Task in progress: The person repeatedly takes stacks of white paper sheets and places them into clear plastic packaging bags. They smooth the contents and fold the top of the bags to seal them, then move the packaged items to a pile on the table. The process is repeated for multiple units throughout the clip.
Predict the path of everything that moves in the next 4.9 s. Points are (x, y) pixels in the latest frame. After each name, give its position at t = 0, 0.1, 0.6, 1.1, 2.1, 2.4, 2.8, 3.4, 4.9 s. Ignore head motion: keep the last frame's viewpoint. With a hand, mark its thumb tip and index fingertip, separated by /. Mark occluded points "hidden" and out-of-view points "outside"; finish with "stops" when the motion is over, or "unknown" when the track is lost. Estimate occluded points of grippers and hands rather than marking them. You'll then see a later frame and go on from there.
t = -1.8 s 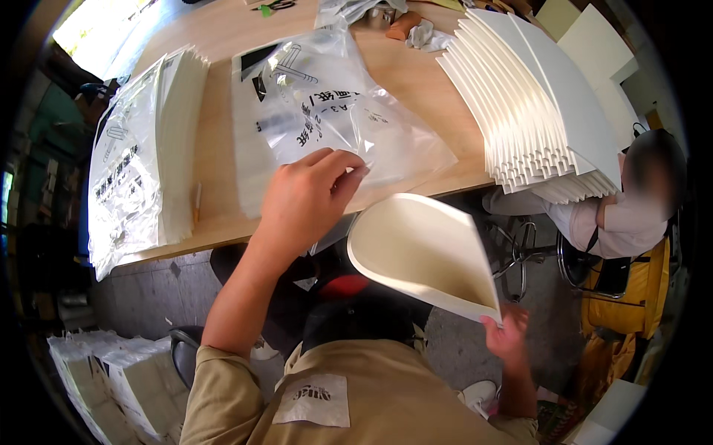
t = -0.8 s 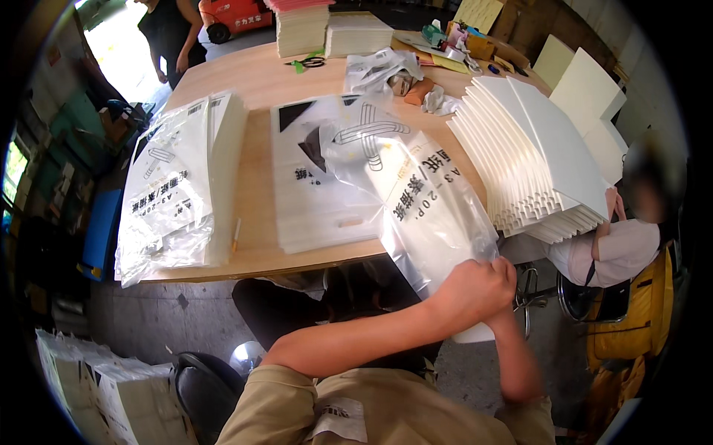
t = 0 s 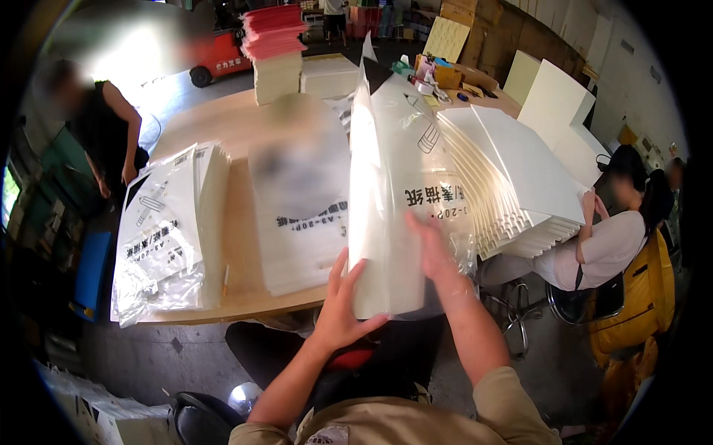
white paper stack: (399, 195) (399, 191) (391, 210) (380, 228) (363, 237) (361, 246) (363, 240) (371, 236) (375, 222)
clear printed plastic bag: (407, 191) (406, 187) (394, 202) (377, 215) (362, 227) (360, 237) (362, 235) (370, 231) (375, 221)
left hand: (388, 323)/(365, 261) (384, 313)/(367, 263) (348, 293)/(353, 285) (339, 290)/(338, 280) (314, 314)/(315, 289) (312, 316)/(319, 291) (351, 307)/(357, 294) (357, 296)/(359, 290) (380, 308)/(384, 281)
right hand: (408, 211)/(408, 207) (407, 209)/(402, 210) (391, 206)/(398, 197) (362, 207)/(388, 192) (364, 286)/(366, 263) (384, 319)/(384, 318) (373, 314)/(364, 312) (375, 290)/(368, 294) (389, 275)/(391, 263)

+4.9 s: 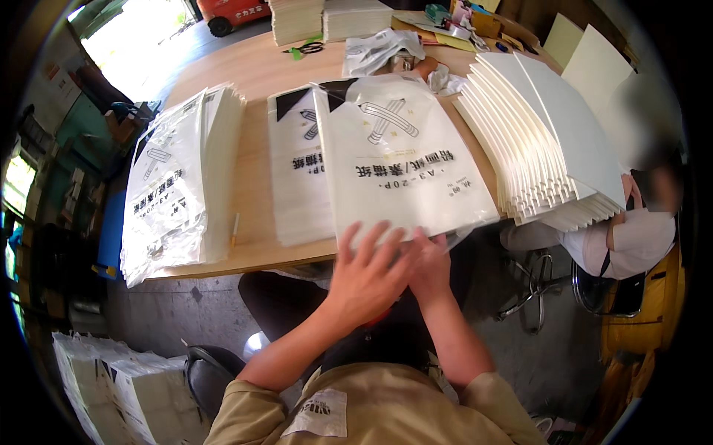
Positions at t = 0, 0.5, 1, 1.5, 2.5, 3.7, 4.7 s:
white paper stack: (403, 169) (413, 157) (417, 145) (398, 164) (393, 176) (393, 176) (384, 169)
clear printed plastic bag: (403, 167) (411, 157) (417, 153) (400, 173) (393, 186) (390, 191) (386, 184)
left hand: (401, 270)/(408, 240) (353, 253)/(338, 222) (356, 268)/(337, 233) (332, 263)/(331, 240) unknown
right hand: (415, 231)/(419, 217) (427, 228)/(435, 209) (428, 214)/(437, 194) (406, 212)/(410, 199) (449, 265)/(486, 242) (472, 256)/(476, 258) (456, 195)/(461, 189)

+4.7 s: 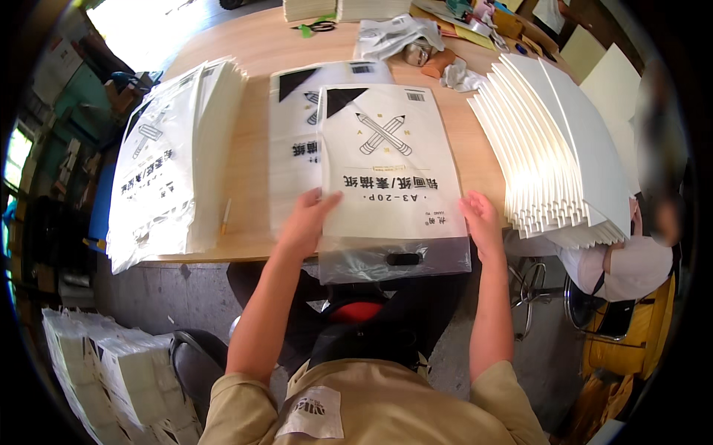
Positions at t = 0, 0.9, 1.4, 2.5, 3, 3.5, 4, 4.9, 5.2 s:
white paper stack: (390, 165) (150, 117) (160, 156) (153, 151) stops
clear printed plastic bag: (390, 180) (153, 135) (160, 170) (150, 162) stops
clear printed plastic bag: (299, 150) (299, 150) (299, 150) (299, 150) (299, 150) (299, 150) (299, 150) (344, 156) (344, 153)
left hand: (337, 194)/(332, 188) (112, 185)/(109, 175) (126, 200)/(117, 196) (119, 187)/(110, 175) (326, 240)/(324, 207) (343, 232)/(339, 205) (342, 215)/(334, 213) (342, 176)/(333, 179) (333, 163)/(332, 166)
right hand: (462, 199)/(467, 192) (201, 116)/(212, 105) (182, 186)/(203, 191) (275, 193)/(284, 163) (440, 230)/(444, 211) (371, 238)/(379, 212) (371, 239)/(376, 213) (332, 245)/(337, 217) (331, 242)/(336, 221)

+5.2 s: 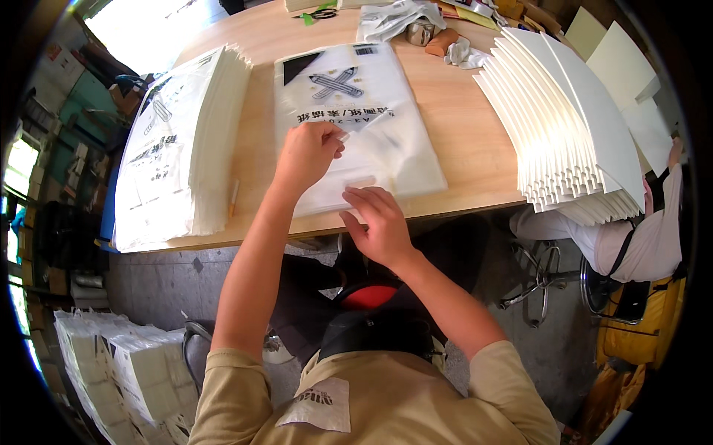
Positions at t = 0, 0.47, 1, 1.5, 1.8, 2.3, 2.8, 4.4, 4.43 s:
clear printed plastic bag: (351, 120) (350, 122) (355, 122) (351, 124) (350, 129) (350, 142) (348, 160) (402, 120) (404, 119)
left hand: (341, 136)/(340, 139) (345, 182)/(337, 164) (370, 169)/(367, 162) (363, 145)/(352, 128) (376, 161)/(369, 135) (373, 148)/(374, 144) (441, 233)/(450, 222) (418, 236)/(445, 199) (413, 237)/(440, 199)
right hand: (341, 216)/(346, 195) (392, 154)/(384, 157) (386, 158)/(397, 180) (412, 164)/(422, 186) (409, 166)/(420, 188) (404, 212)/(400, 195) (339, 139)/(347, 115) (357, 57)/(371, 42) (358, 55)/(372, 41)

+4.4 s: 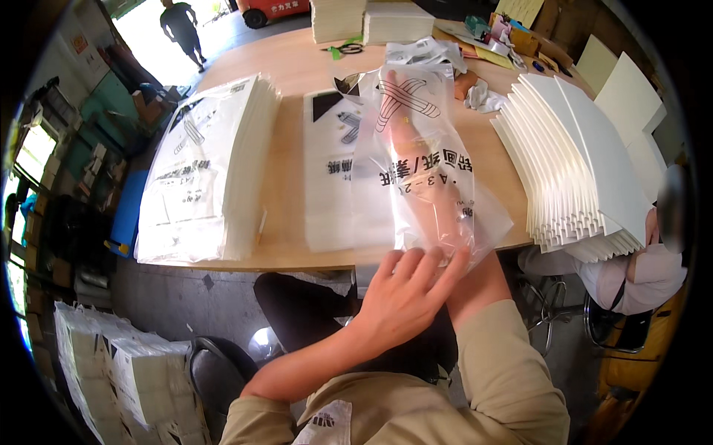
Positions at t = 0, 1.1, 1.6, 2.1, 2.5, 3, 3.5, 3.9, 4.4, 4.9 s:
clear printed plastic bag: (426, 169) (373, 144) (376, 146) (376, 151) (373, 161) stops
white paper stack: (607, 152) (607, 152) (607, 152) (607, 152) (607, 152) (617, 169) (616, 168) (601, 195) (561, 225) (574, 215)
left hand: (430, 278)/(456, 247) (365, 204)/(383, 176) (370, 188)/(383, 168) (361, 203)/(375, 181) (388, 243)/(398, 204) (474, 276)/(492, 260) (517, 255)/(522, 236) (575, 196)/(572, 191) (530, 227)/(529, 201) (513, 237)/(512, 198)
right hand: (384, 101)/(397, 86) (362, 129)/(361, 106) (404, 183)/(406, 169) (395, 211)/(404, 187) (441, 271)/(441, 252) (597, 215)/(606, 206) (604, 208)/(607, 207) (583, 269)/(590, 261) (612, 263)/(600, 257) (601, 273)/(604, 255)

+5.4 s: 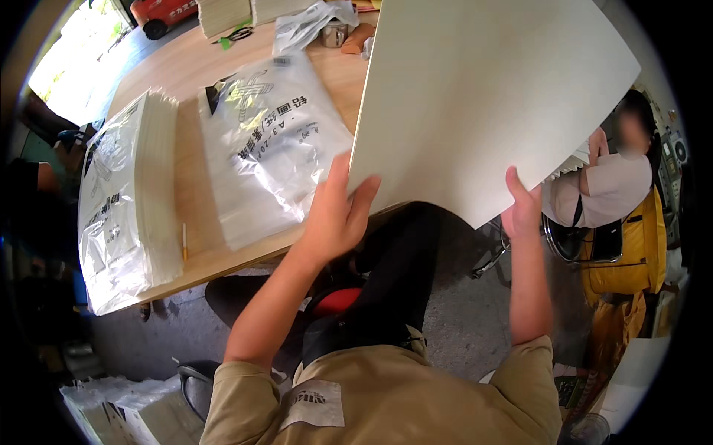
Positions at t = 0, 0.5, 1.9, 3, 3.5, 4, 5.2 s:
white paper stack: (479, 100) (362, 96) (397, 96) (353, 173) (340, 190) (362, 182) (410, 221)
left hand: (371, 178)/(365, 150) (319, 200)/(299, 176) (315, 182)/(284, 156) (390, 294)/(328, 186) (370, 259)/(320, 202) (393, 259)/(353, 214) (282, 171)/(277, 167)
right hand: (509, 170)/(513, 146) (453, 155)/(453, 128) (450, 164)/(452, 135) (416, 226)/(410, 220) (392, 293)/(387, 212) (422, 260)/(422, 231) (461, 287)/(468, 275)

